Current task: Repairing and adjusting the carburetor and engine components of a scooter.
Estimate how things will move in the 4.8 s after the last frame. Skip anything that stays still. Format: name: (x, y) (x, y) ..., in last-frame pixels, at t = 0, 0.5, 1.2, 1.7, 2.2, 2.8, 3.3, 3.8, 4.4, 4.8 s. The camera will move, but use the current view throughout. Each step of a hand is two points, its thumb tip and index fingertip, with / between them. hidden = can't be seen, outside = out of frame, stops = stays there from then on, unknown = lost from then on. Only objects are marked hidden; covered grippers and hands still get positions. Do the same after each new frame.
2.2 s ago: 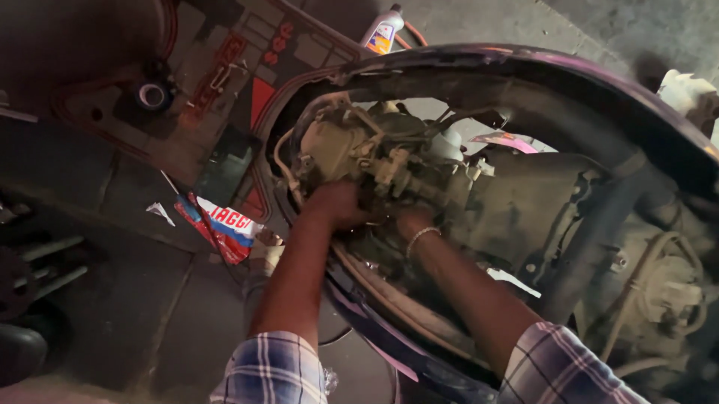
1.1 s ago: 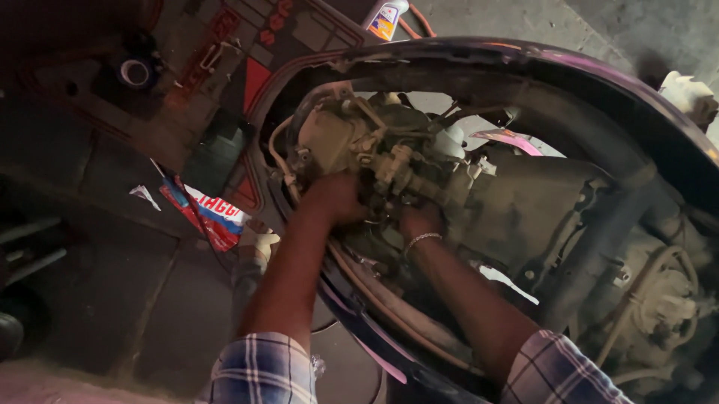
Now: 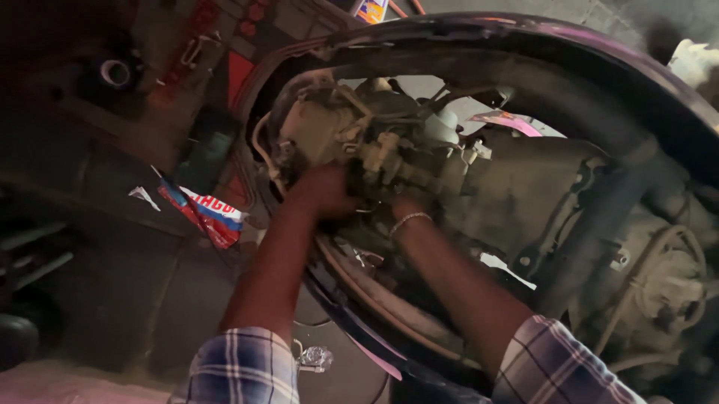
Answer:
left hand: (362, 205)/(350, 177) (353, 214)/(356, 200) (354, 212)/(357, 197) (351, 218)/(363, 201) (355, 207)/(351, 197) (357, 207)/(361, 192) (356, 196)/(351, 190) (345, 201)/(361, 183) (343, 207)/(366, 188) (344, 209)/(356, 184)
right hand: (390, 195)/(382, 197) (381, 195)/(383, 202) (391, 194)/(387, 200) (376, 203)/(368, 203) (378, 195)/(373, 201) (384, 187)/(371, 195) (366, 205)/(356, 206) (357, 205)/(349, 211) (354, 202)/(355, 213) (357, 186)/(351, 192)

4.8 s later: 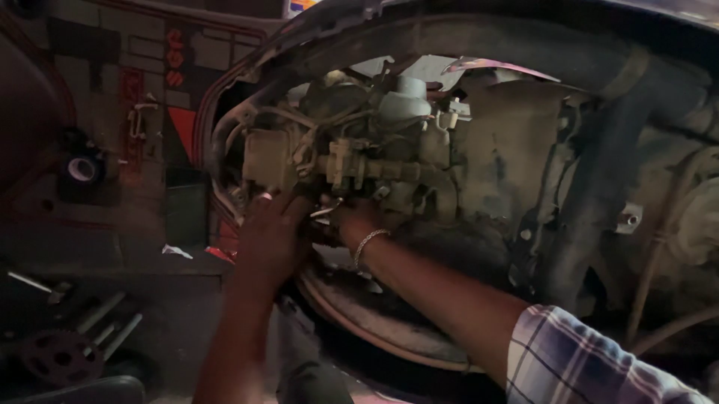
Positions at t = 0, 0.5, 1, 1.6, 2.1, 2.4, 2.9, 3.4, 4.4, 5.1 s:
small metal spanner: (326, 222) (325, 217) (325, 208) (340, 213) (321, 216) (317, 217) (315, 214) (319, 213) hidden (306, 202)
left hand: (303, 237)/(306, 208) (295, 221)/(297, 206) (267, 186)/(269, 171) (273, 171)/(267, 141) (250, 199)/(226, 170) (219, 195)/(217, 173) (220, 197)/(213, 190) (280, 219)/(280, 190) (250, 214)/(223, 173) (247, 196)/(252, 171)
right hand: (325, 197)/(323, 204) (334, 202)/(336, 218) (344, 192)/(338, 200) (333, 195)/(332, 211) (333, 211)/(347, 211) (333, 209)/(343, 208) (328, 224)/(338, 226) (320, 201)/(339, 204) (315, 215)/(342, 225) (325, 207)/(340, 206)

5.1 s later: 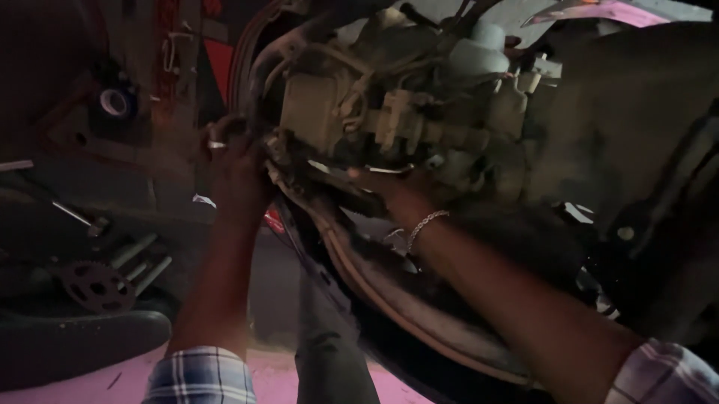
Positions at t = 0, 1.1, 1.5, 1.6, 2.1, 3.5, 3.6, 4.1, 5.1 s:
small metal spanner: (331, 172) (365, 191) (361, 185) (360, 182) (367, 186) hidden hidden hidden hidden
left hand: (268, 158)/(276, 130) (251, 168)/(255, 138) (251, 174)/(251, 134) (241, 168)/(238, 151) (322, 175)/(347, 151) (323, 163)/(336, 139) (325, 166)/(334, 144) (321, 163)/(328, 151) (361, 165)/(376, 145)
right hand: (352, 179)/(367, 180) (391, 173)/(420, 154) (378, 193)/(408, 175) (376, 187)/(405, 170) (373, 194)/(391, 184) (398, 168)/(390, 175) (395, 166)/(386, 169) (383, 158)/(379, 166) (429, 149)/(424, 158)

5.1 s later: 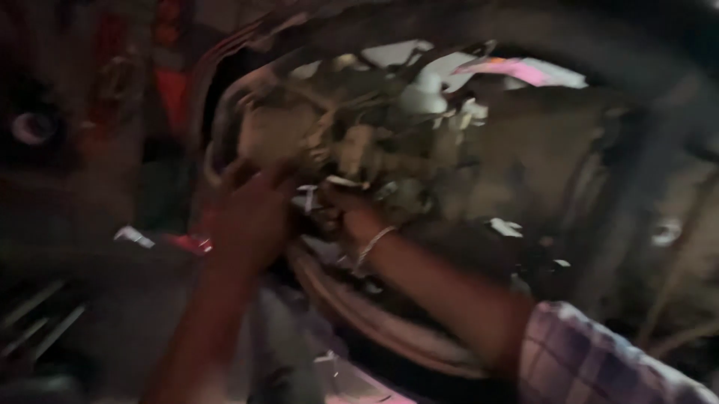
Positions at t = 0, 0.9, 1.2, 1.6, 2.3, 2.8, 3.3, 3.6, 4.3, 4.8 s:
left hand: (284, 198)/(296, 178) (558, 180)/(589, 159) (475, 194)/(500, 170) (260, 250)/(271, 217) (268, 236)/(282, 213) (274, 233)/(287, 211) (265, 240)/(285, 212) (277, 242)/(288, 212) (281, 232)/(295, 209) (284, 230)/(291, 216)
right hand: (340, 178)/(336, 186) (593, 177)/(573, 185) (516, 177)/(499, 188) (287, 226)/(281, 242) (342, 201)/(334, 207) (340, 193)/(333, 199) (364, 222)/(366, 223) (348, 232)/(349, 210) (335, 215)/(328, 202) (385, 206)/(385, 196)

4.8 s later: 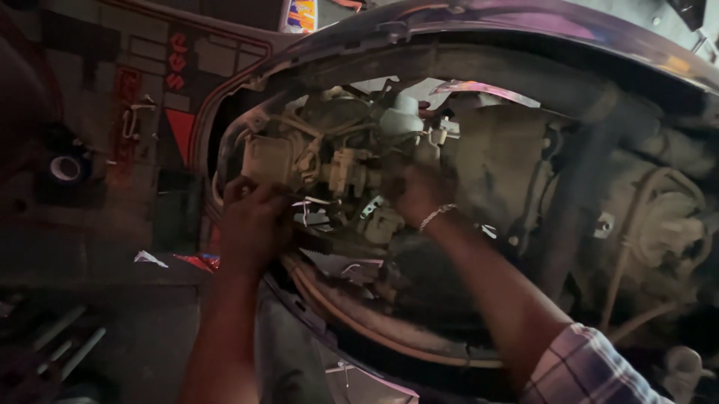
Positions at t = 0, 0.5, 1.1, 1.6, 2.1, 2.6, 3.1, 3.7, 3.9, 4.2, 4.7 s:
small metal spanner: hidden hidden (364, 197) (350, 189) (368, 207) (377, 213) (378, 197) (343, 232) (345, 231) (341, 232) (328, 235)
left hand: (289, 212)/(295, 200) (288, 214)/(291, 199) (284, 218)/(291, 202) (282, 218)/(287, 203) (290, 218)/(294, 203) (286, 213)/(294, 197) (288, 214)/(289, 205) (296, 210)/(300, 200) (299, 209)/(300, 200) (302, 208)/(303, 198) (306, 208)/(311, 197)
right hand: (389, 196)/(389, 188) (374, 213)/(372, 205) (375, 208)/(383, 209) (358, 199)/(349, 187) (373, 210)/(367, 191) (380, 216)/(383, 196) (394, 185)/(386, 177) (332, 192)/(329, 209) (334, 199)/(337, 218) (332, 197)/(333, 212) (326, 191)/(318, 207)

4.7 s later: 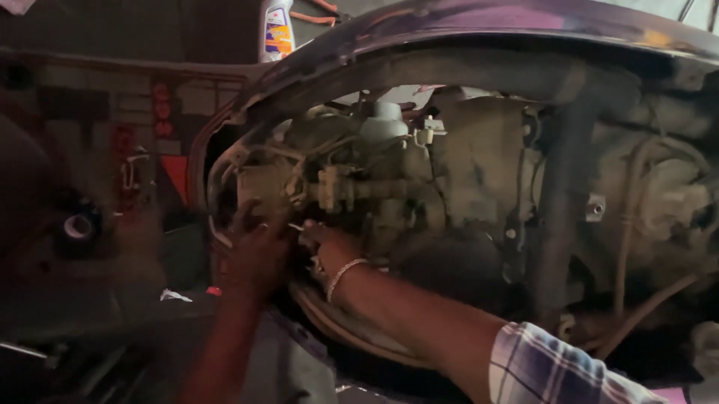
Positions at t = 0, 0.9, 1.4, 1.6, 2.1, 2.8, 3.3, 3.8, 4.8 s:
small metal spanner: (317, 261) (314, 265) (318, 265) (321, 260) (318, 260) (328, 248) (337, 242) (361, 225) (312, 200)
left hand: (288, 240)/(292, 229) (293, 242)/(294, 228) (280, 243)/(299, 214) (278, 257)/(300, 216) (287, 247)/(297, 215) (289, 235)/(302, 205) (287, 230)/(296, 215) (287, 232)/(295, 217) (286, 238)/(294, 219)
right hand: (310, 219)/(304, 235) (302, 234)/(296, 238) (310, 239)/(305, 231) (313, 225)/(308, 229) (309, 226)/(303, 234) (317, 222)/(303, 228) (328, 220)/(320, 224) (352, 212)/(344, 203) (332, 224)/(320, 192)

